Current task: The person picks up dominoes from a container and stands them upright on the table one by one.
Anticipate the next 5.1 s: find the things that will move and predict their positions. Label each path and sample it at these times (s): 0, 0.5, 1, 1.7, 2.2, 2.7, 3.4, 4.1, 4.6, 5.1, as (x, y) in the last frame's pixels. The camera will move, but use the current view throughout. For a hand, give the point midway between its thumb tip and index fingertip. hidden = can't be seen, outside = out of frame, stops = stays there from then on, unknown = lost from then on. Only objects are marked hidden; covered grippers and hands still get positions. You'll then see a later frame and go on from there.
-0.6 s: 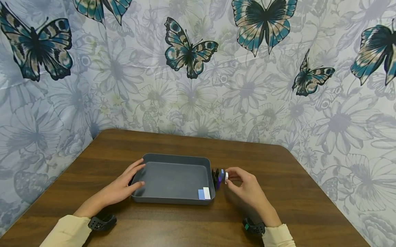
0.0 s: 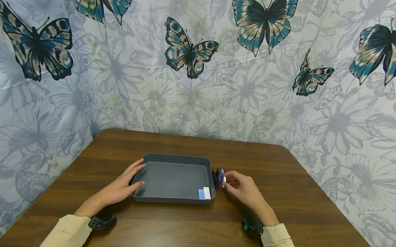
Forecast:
right hand: (224, 183) (223, 183) (224, 183) (225, 181) (226, 178) (219, 180) (207, 186) (198, 190) stops

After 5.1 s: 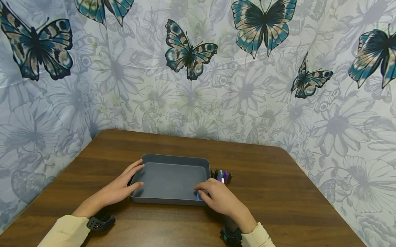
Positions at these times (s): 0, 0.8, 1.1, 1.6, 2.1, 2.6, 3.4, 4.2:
light blue domino: (199, 196) (198, 197) (198, 197) (198, 196) (199, 196) (201, 196) (203, 195) (215, 184)
right hand: (195, 193) (195, 194) (195, 195) (197, 192) (198, 195) (197, 197) (200, 196) (214, 185)

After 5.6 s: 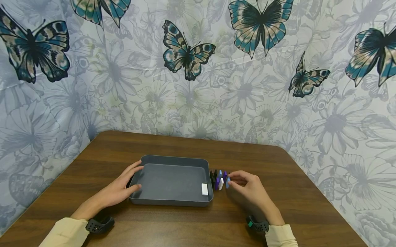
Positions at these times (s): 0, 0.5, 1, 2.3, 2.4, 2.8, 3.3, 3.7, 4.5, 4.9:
right hand: (229, 182) (227, 184) (227, 184) (228, 183) (228, 184) (227, 184) (228, 180) (223, 179) (205, 185) (199, 187)

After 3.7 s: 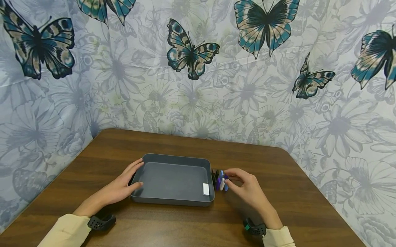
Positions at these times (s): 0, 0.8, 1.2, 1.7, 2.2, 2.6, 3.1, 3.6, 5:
white domino: (206, 189) (206, 189) (206, 189) (206, 189) (205, 189) (204, 188) hidden hidden (195, 192)
right hand: (225, 180) (207, 185) (201, 187) (200, 190) (198, 193) (197, 190) (196, 193) (199, 198) (192, 195)

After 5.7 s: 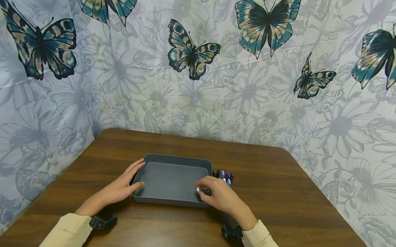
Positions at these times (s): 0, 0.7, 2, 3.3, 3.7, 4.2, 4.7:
white domino: (199, 190) (198, 189) (212, 181) (236, 176) (237, 181) (234, 185) (233, 185)
right hand: (195, 192) (196, 191) (211, 180) (237, 175) (238, 180) (236, 184) (235, 186)

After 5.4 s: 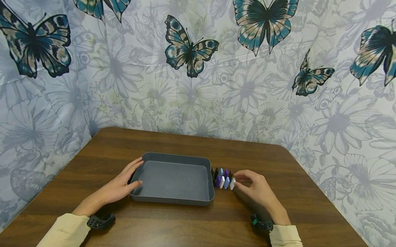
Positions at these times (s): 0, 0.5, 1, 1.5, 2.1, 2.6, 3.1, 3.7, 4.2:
right hand: (234, 182) (223, 180) (214, 180) (213, 180) (212, 180) (214, 181) stops

